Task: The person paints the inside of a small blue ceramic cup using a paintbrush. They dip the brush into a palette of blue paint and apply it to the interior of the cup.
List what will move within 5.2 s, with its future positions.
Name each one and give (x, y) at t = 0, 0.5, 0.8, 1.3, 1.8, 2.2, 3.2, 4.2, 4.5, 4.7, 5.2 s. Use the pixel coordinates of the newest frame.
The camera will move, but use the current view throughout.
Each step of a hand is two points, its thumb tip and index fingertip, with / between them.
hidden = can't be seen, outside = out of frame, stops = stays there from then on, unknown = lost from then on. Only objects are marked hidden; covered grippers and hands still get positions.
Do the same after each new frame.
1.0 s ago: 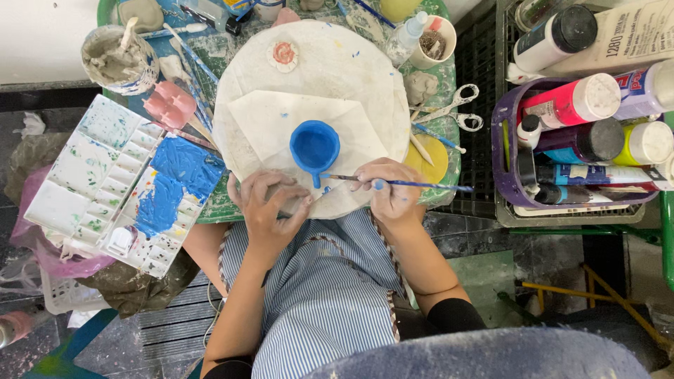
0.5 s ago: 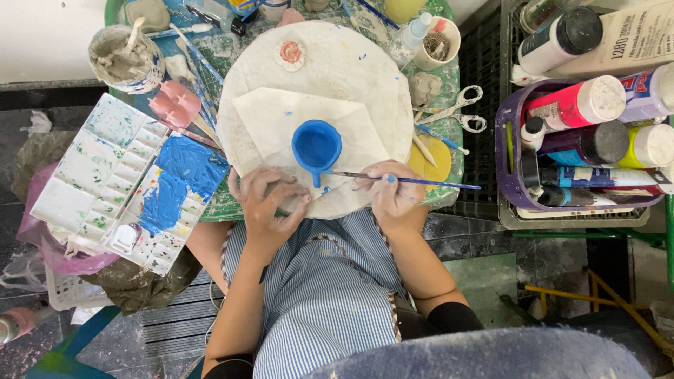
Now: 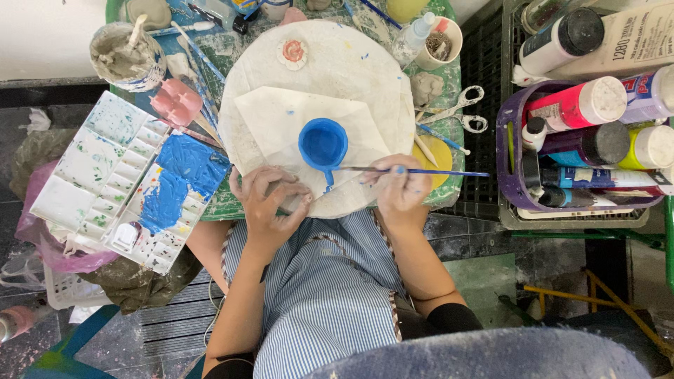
blue-handled paintbrush: (411, 171) (417, 201) (402, 190) (432, 182) (406, 183) (421, 171) (406, 182) (436, 169) (425, 179) (415, 178) (428, 181)
small blue ceramic cup: (323, 143) (334, 143) (339, 141) (343, 138) (344, 137) (344, 137) (356, 129) stops
folded white paper towel: (311, 131) (318, 133) (321, 133) (323, 133) (323, 132) (323, 132) (328, 132) stops
pink and white clay flower: (293, 53) (278, 62) (267, 71) (259, 82) (259, 82) (259, 82) (252, 103) (258, 97) stops
left hand: (309, 198)/(302, 194) (329, 205)/(327, 197) (342, 208)/(338, 194) (345, 210)/(342, 195) (345, 209)/(344, 193) (346, 209)/(344, 193) (337, 204)/(330, 186) (333, 203)/(329, 186) stops
right hand: (398, 157)/(381, 156) (389, 185)/(380, 177) (376, 181)/(374, 175) (418, 170)/(402, 168) (386, 174)/(378, 171) (401, 162)/(392, 162) (384, 172)/(390, 167) (416, 161)/(423, 156) (404, 173)/(410, 169) (395, 174)/(397, 168) (409, 177)/(413, 174)

